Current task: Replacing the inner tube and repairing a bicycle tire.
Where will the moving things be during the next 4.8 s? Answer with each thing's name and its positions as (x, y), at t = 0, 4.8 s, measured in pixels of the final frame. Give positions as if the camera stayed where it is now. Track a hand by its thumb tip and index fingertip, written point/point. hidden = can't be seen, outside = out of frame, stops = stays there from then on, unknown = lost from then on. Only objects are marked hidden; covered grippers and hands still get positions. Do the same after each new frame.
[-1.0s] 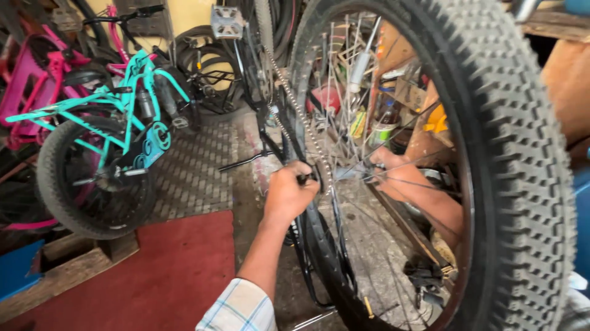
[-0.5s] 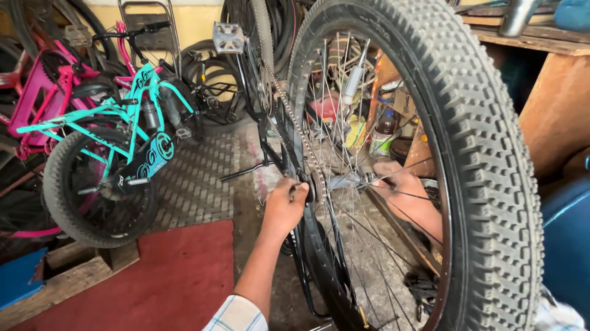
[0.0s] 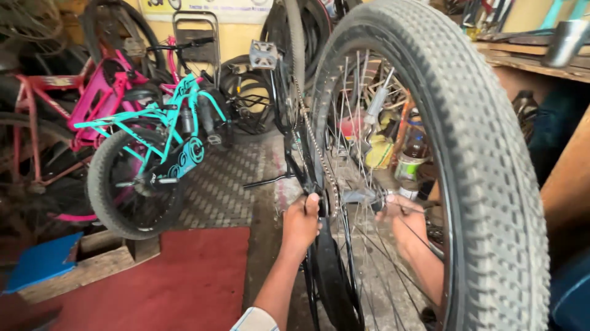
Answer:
bicycle wheel with knobby black tire: (387, 191) (400, 109)
left hand: (316, 196)/(317, 211) (329, 216)/(347, 218)

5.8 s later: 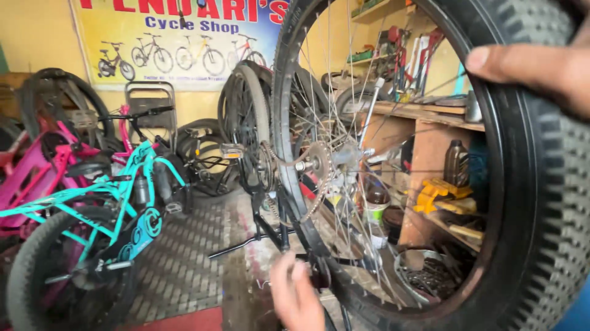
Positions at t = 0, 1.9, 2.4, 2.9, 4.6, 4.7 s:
bicycle wheel with knobby black tire: (369, 158) (404, 117) (224, 225) (202, 313) outside (161, 327)
left hand: (301, 266)/(291, 255) (347, 258)/(358, 264) outside (250, 330)/(186, 307) (182, 328)/(140, 321) (176, 314)/(136, 309)

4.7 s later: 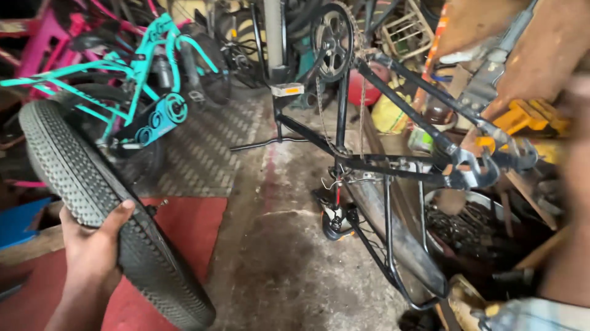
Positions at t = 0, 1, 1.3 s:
bicycle wheel with knobby black tire: (115, 216) (172, 181) (197, 151)
left hand: (129, 208)/(91, 191) (158, 111)/(131, 58) (178, 102)/(158, 43)
right hand: (501, 118)/(497, 112) (193, 119)/(204, 76) (207, 91)/(212, 54)

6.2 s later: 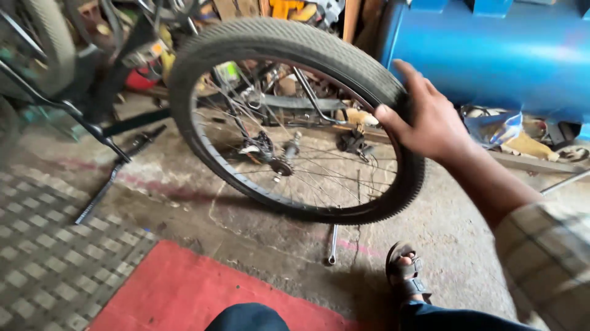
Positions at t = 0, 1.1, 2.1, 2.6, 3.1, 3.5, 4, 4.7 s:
bicycle wheel with knobby black tire: (293, 133) (428, 154) (422, 197) (406, 188) stops
right hand: (378, 117)/(402, 62) (537, 224)/(579, 214) (418, 155)/(418, 161) (397, 159)/(407, 144) (413, 145)/(423, 132) (514, 203)/(535, 187) outside outside

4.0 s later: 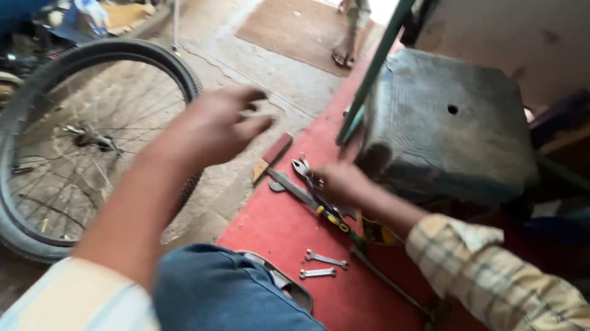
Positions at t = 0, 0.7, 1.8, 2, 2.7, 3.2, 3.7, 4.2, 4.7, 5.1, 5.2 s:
yellow plastic parts container: (380, 230) (380, 230) (385, 225) (387, 224) (350, 245) (312, 155) (307, 142) stops
scissors with tan handles: hidden (389, 220) (389, 220) (389, 220) (389, 220) (389, 220) (289, 126) (291, 135) stops
small silver spanner: (326, 259) (316, 207) (317, 211) (317, 211) (317, 211) hidden hidden hidden hidden hidden hidden
left hand: (271, 120)/(264, 97) (321, 159)/(312, 126) (336, 160)/(332, 123) (333, 160)/(325, 128) (309, 147)/(294, 115) (272, 151)/(256, 124) (258, 150)/(244, 126) (256, 155)/(244, 131) (242, 165)/(226, 142) (257, 149)/(234, 129) (261, 135)/(241, 114)
right hand: (316, 200)/(310, 179) (325, 199)/(324, 197) (396, 219)/(404, 214) (400, 214)/(402, 215) (363, 233)/(361, 225) (320, 151)/(332, 156) (306, 145)/(316, 145) (306, 148)/(308, 146) (307, 137)/(305, 138) (313, 131)/(322, 133) (303, 114)/(312, 117)

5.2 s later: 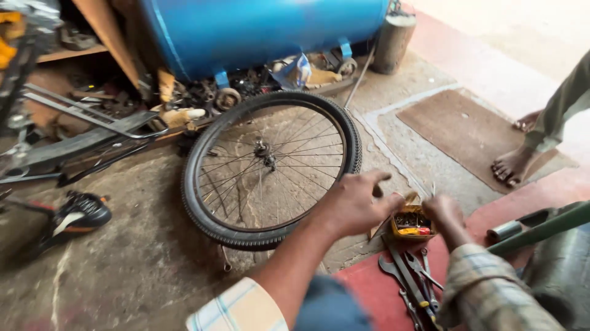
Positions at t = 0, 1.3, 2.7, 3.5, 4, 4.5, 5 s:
bicycle wheel with knobby black tire: (270, 168) (270, 168) (276, 163) (276, 151) (277, 157) (277, 158) (275, 153)
scissors with tan handles: (411, 213) (379, 204) stops
metal tire levers: hidden (264, 184) (301, 147) (310, 195) (303, 205) (304, 208) (303, 203)
left hand: (398, 201)/(385, 176) (235, 258)/(231, 249) (263, 228)/(254, 241) (300, 208)/(293, 205) (302, 224)/(291, 203) (309, 229)/(292, 207) (297, 220)/(297, 215)
right hand: (428, 195)/(435, 201) (264, 187)/(271, 189) (306, 146)/(309, 148) (308, 196)/(316, 197) (296, 217)/(313, 199) (302, 218)/(313, 201) (307, 207)/(310, 192)

